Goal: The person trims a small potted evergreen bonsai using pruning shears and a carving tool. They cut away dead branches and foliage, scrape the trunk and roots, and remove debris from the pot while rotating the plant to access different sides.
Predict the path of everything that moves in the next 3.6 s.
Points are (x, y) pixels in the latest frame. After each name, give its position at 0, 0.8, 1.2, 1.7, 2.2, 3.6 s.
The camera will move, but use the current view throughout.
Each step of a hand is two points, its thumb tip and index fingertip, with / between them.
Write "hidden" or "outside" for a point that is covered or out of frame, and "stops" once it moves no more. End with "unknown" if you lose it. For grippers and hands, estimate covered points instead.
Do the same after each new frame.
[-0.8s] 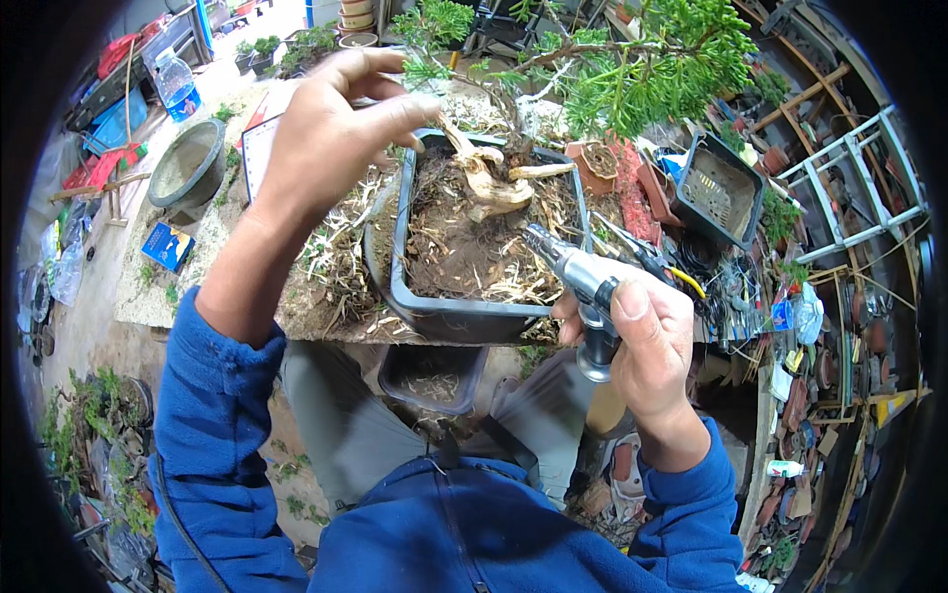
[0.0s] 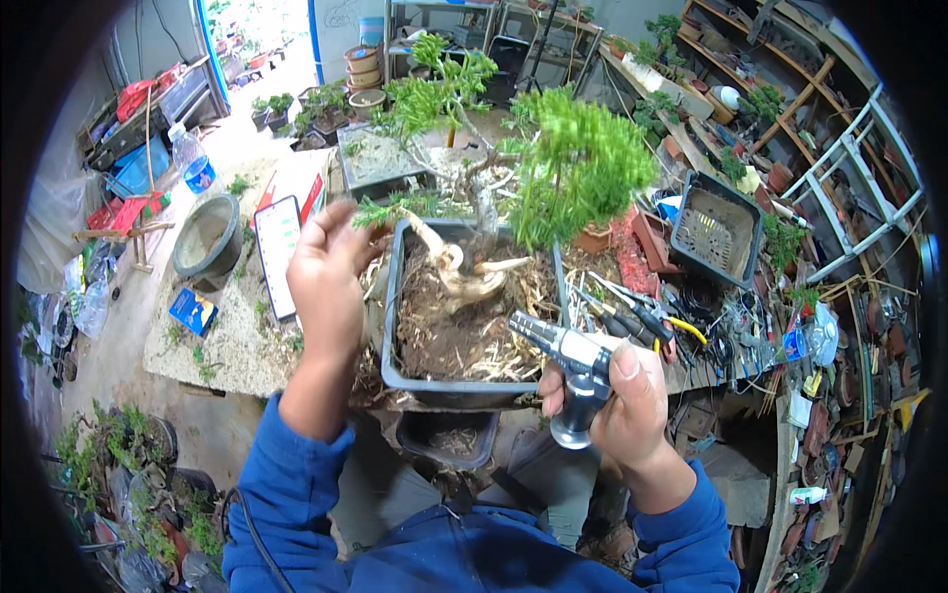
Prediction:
evergreen bonsai in square dark pot: (474, 274) (434, 279) (448, 275) (438, 281) (432, 278) (428, 263)
silver and black handheld torch: (575, 363) (597, 335) (585, 360) (582, 355) (584, 360) (609, 327)
left hand: (346, 214)/(356, 205) (357, 187)/(366, 173) (440, 159)/(459, 190) (460, 156)/(450, 169) (438, 175)/(448, 179) (367, 163)/(389, 149)
right hand: (632, 344)/(551, 366) (623, 321)/(573, 301) (611, 355)/(563, 329) (607, 351)/(562, 326) (607, 357)/(562, 333) (590, 338)/(616, 318)

